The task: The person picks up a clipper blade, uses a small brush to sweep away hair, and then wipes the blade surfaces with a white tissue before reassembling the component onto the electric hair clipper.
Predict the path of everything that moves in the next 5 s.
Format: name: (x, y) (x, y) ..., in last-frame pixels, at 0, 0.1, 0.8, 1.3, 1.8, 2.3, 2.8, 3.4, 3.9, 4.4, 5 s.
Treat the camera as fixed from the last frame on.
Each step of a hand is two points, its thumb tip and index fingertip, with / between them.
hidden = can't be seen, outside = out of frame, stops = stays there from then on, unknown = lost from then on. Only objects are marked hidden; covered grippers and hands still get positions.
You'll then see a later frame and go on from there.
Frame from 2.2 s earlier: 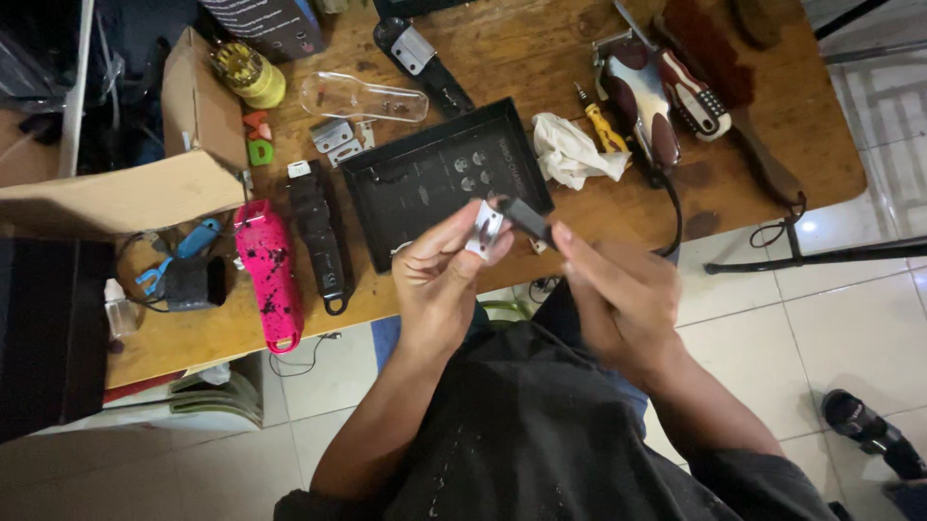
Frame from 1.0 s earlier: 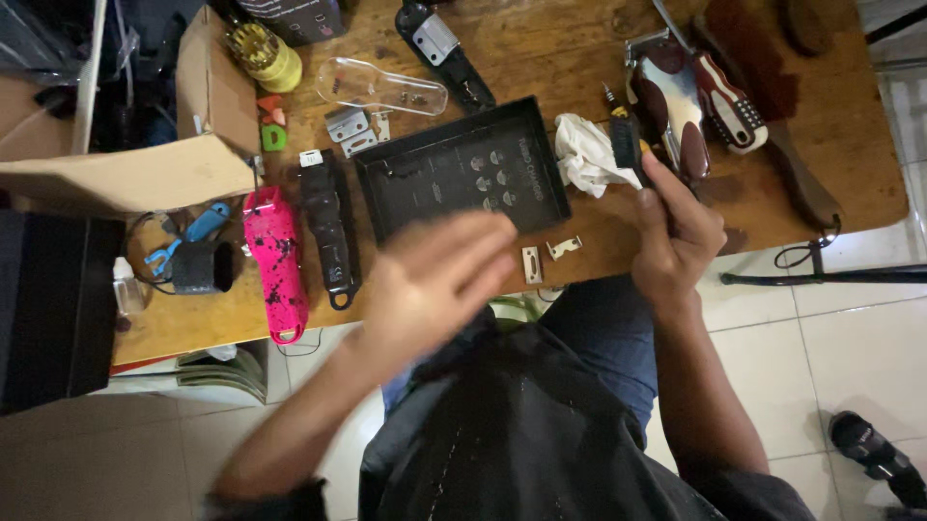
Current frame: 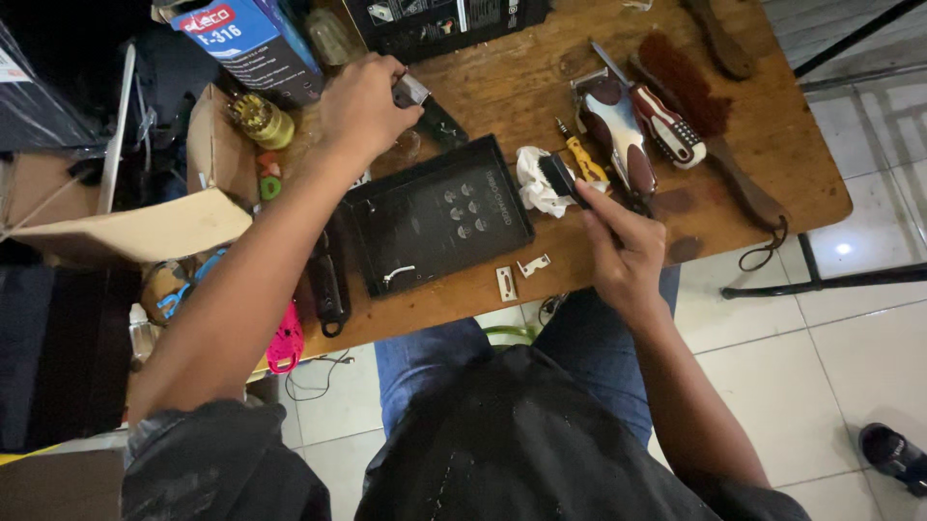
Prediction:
small black cleaning brush: (577, 195) (576, 196) (603, 198) (502, 268) (497, 289) (524, 250) (512, 260) (489, 290) (484, 295) (551, 223) (534, 253)
wide metal comb blade: (413, 91) (412, 90) (412, 183) (455, 272) (456, 257) (459, 260) (456, 273) (462, 262) (453, 258) (466, 267) (500, 275)
left hand: (416, 110)/(401, 77) (414, 110)/(401, 76) (395, 208)/(424, 151) (452, 298)/(456, 240) (441, 284)/(464, 231) (451, 286)/(461, 230) (463, 296)/(455, 235) (458, 297)/(456, 239) (459, 292)/(445, 234) (478, 301)/(459, 240) (501, 296)/(469, 234)
right hand: (589, 212)/(585, 184) (588, 213)/(584, 184) (611, 215)/(613, 184) (523, 291)/(506, 259) (529, 295)/(507, 266) (544, 282)/(524, 251) (533, 283)/(519, 256) (530, 293)/(515, 262) (522, 298)/(508, 267) (563, 255)/(558, 224) (530, 267)/(524, 263)

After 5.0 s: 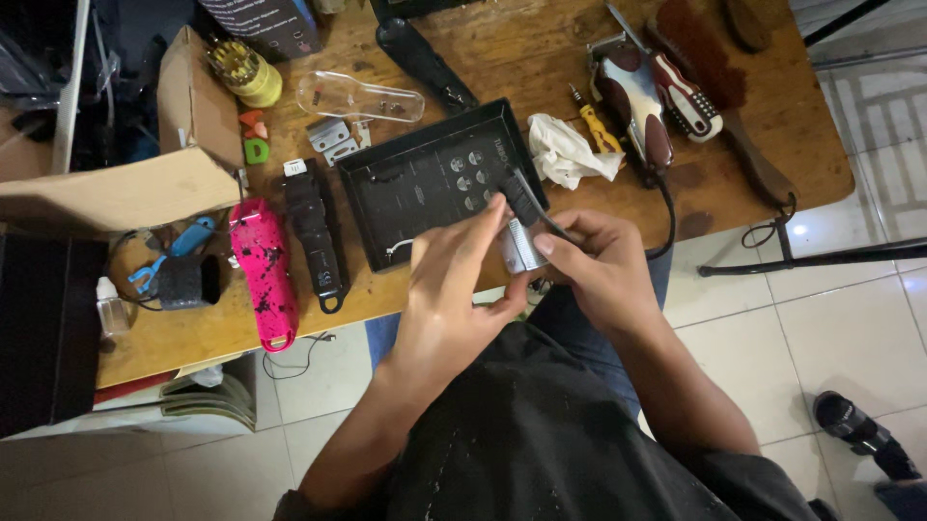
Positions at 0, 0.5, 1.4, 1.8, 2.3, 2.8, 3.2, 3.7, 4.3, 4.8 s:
small black cleaning brush: (550, 226) (535, 234) (533, 245) (511, 252) (531, 257) (544, 217) (510, 264) (521, 230) (525, 252) (519, 232)
wide metal comb blade: (523, 246) (510, 263) (473, 237) (478, 250) (477, 243) (457, 236) (457, 230) (466, 238) (444, 242) (451, 244)
left hand: (521, 269)/(497, 200) (527, 298)/(496, 227) (473, 272)/(458, 204) (479, 290)/(465, 217) (482, 276)/(466, 206) (447, 265)/(444, 199) (447, 264)/(440, 197) (467, 266)/(452, 201) (422, 271)/(435, 203) (434, 272)/(438, 202)
right hand: (547, 240)/(539, 237) (538, 249)/(553, 273) (553, 269)/(537, 242) (541, 270)/(525, 244) (555, 271)/(538, 243) (554, 249)/(540, 223) (540, 269)/(526, 243) (542, 257)/(525, 229) (542, 267)/(527, 246) (538, 261)/(522, 238)

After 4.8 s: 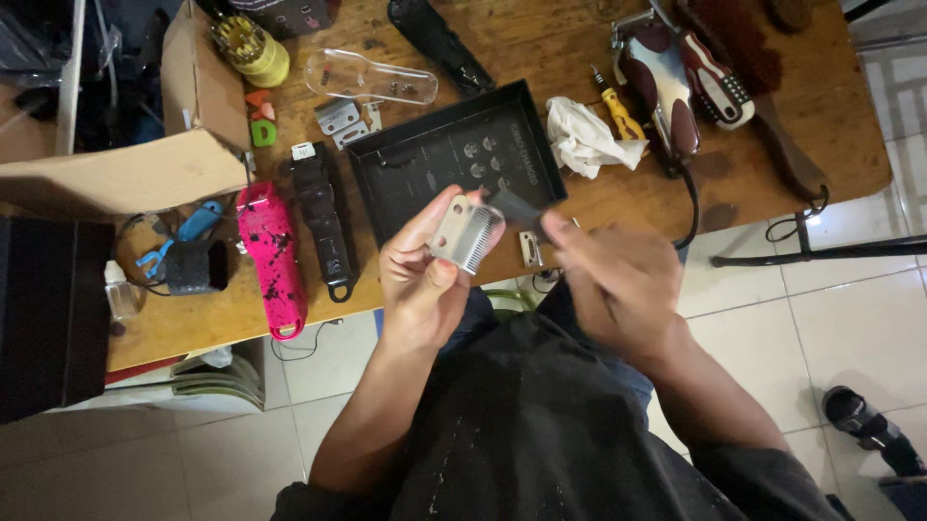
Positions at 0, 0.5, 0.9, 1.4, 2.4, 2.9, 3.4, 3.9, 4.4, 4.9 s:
small black cleaning brush: (539, 224) (535, 229) (591, 204) (558, 224) (610, 164) (510, 18) (507, 39) (507, 39) (507, 39) hidden
wide metal comb blade: (465, 234) (485, 246) (493, 234) (525, 249) (499, 255) (486, 260) (498, 252) stops
white tissue: (589, 139) (589, 139) (589, 139) (589, 139) (589, 139) (589, 139) (589, 139) (570, 129) (583, 249) (590, 317)
left hand: (447, 264)/(451, 190) (481, 281)/(475, 204) (506, 271)/(478, 200) (538, 269)/(520, 211) (509, 274)/(490, 214) (495, 280)/(487, 243) (505, 272)/(495, 232) (491, 283)/(485, 260) (555, 240)/(564, 224) (573, 303)/(571, 280)
right hand: (557, 255)/(543, 231) (557, 256)/(542, 231) (599, 231)/(599, 191) (561, 247)/(550, 223) (633, 187)/(605, 170) (536, 38)/(509, 7) (555, 39)/(543, 6) (581, 155)/(570, 136) (594, 255)/(584, 246) (607, 287)/(598, 287)

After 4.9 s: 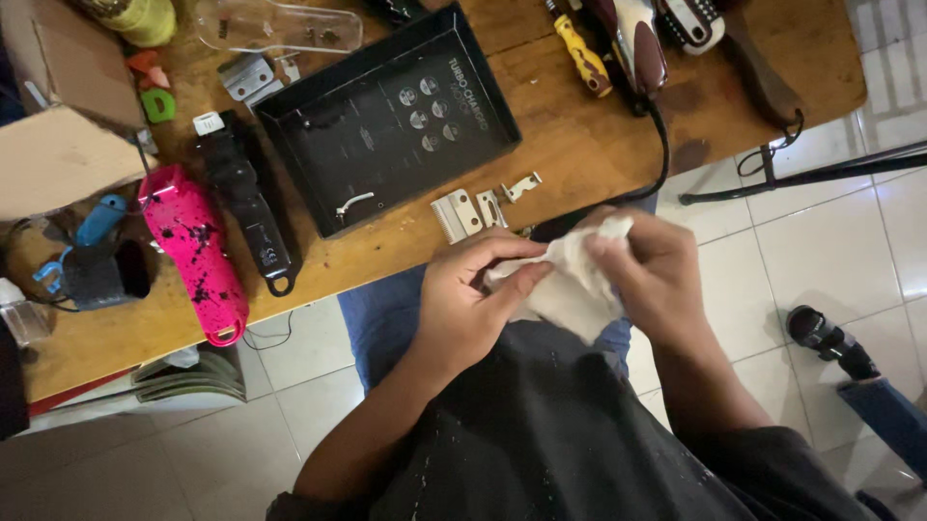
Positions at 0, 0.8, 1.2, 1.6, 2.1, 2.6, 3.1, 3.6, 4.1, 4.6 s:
white tissue: (569, 282) (571, 284) (563, 298) (557, 294) (529, 301) (477, 277) (496, 280) (499, 286) (506, 276) (512, 288)
small metal spring clip: (521, 185) (521, 185) (521, 185) (521, 185) (521, 185) (549, 160) (507, 247) hidden hidden hidden
left hand: (550, 269)/(546, 244) (549, 288)/(541, 235) (536, 300)/(531, 284) (533, 293)/(527, 285) (516, 303)/(508, 292) (466, 277)/(460, 265) (432, 261)/(474, 256) (495, 280)/(496, 258) (491, 284)/(482, 254) (495, 270)/(484, 254)
right hand: (585, 246)/(576, 246) (573, 288)/(572, 276) (566, 296)/(567, 293) (577, 279)/(581, 280) (564, 267)/(555, 252) (542, 192)/(547, 187) (520, 290)/(510, 269) (520, 311)/(511, 292) (513, 297)/(501, 245) (513, 289)/(507, 267)

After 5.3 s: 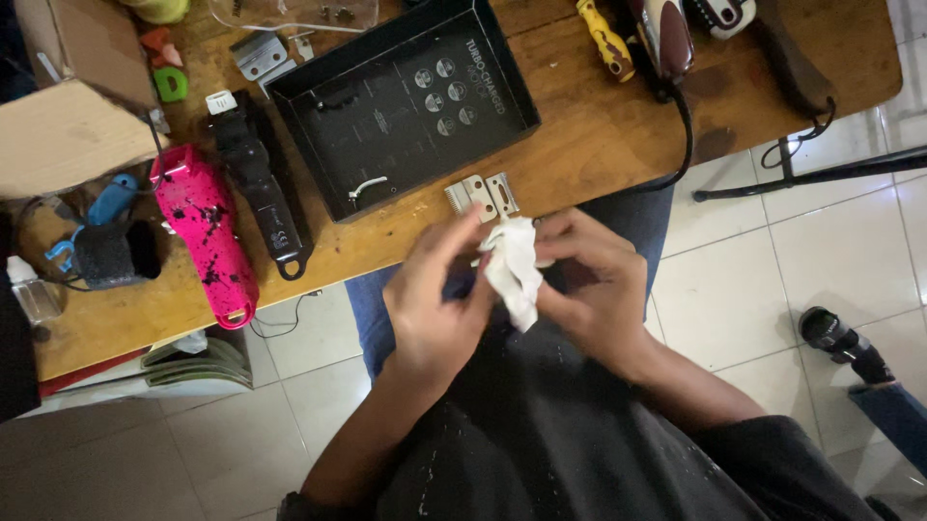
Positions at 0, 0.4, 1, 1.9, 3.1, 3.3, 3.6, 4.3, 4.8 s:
white tissue: (513, 269) (524, 240) (533, 217) (507, 208) (503, 199) (539, 197) (531, 204) (510, 181) (505, 187)
small metal spring clip: hidden hidden (517, 196) (490, 204) (511, 246) (499, 240) (489, 216) (509, 212) (511, 212)
left hand: (501, 250)/(476, 207) (489, 252)/(480, 213) (517, 212)/(509, 174) (478, 218)/(465, 188) (512, 246)/(497, 230) (501, 242)/(480, 224) (493, 232)/(477, 208) (502, 224)/(494, 194) (513, 237)/(498, 191)
right hand: (513, 284)/(522, 259) (537, 247)/(541, 214) (542, 184)/(518, 172) (536, 199)/(508, 170) (524, 210)/(522, 201) (542, 195)/(543, 175) (551, 166)/(532, 150) (530, 188)/(526, 174) (523, 208)/(517, 183)

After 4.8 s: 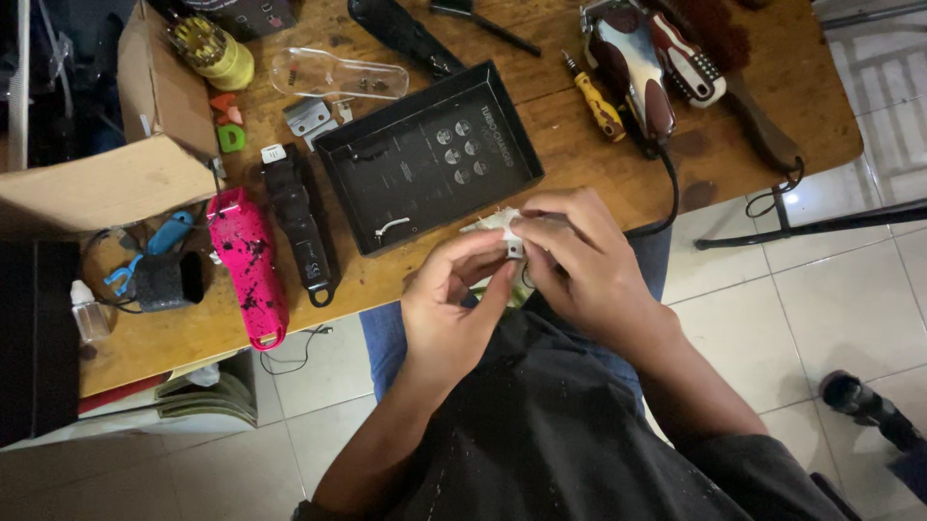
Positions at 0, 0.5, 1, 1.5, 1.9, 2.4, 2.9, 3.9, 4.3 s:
white tissue: (507, 226) (523, 227) (555, 217) (656, 177) (666, 191) (607, 218) (549, 234) (541, 307) (597, 273)
small metal spring clip: (514, 250) (513, 253) (513, 244) (552, 206) (580, 178) stops
left hand: (515, 270)/(501, 230) (507, 269)/(487, 228) (500, 265)/(499, 238) (560, 231)/(578, 203) (583, 203)/(598, 173) (579, 218)/(586, 207) (507, 209)/(504, 192) (524, 310)/(518, 291) (488, 272)/(469, 246)
right hand: (523, 244)/(516, 222) (537, 239)/(532, 229) (564, 220)/(545, 208) (671, 169)/(681, 125) (676, 186)/(708, 119) (626, 220)/(644, 158) (581, 226)/(603, 200) (562, 301)/(559, 290) (605, 276)/(613, 262)

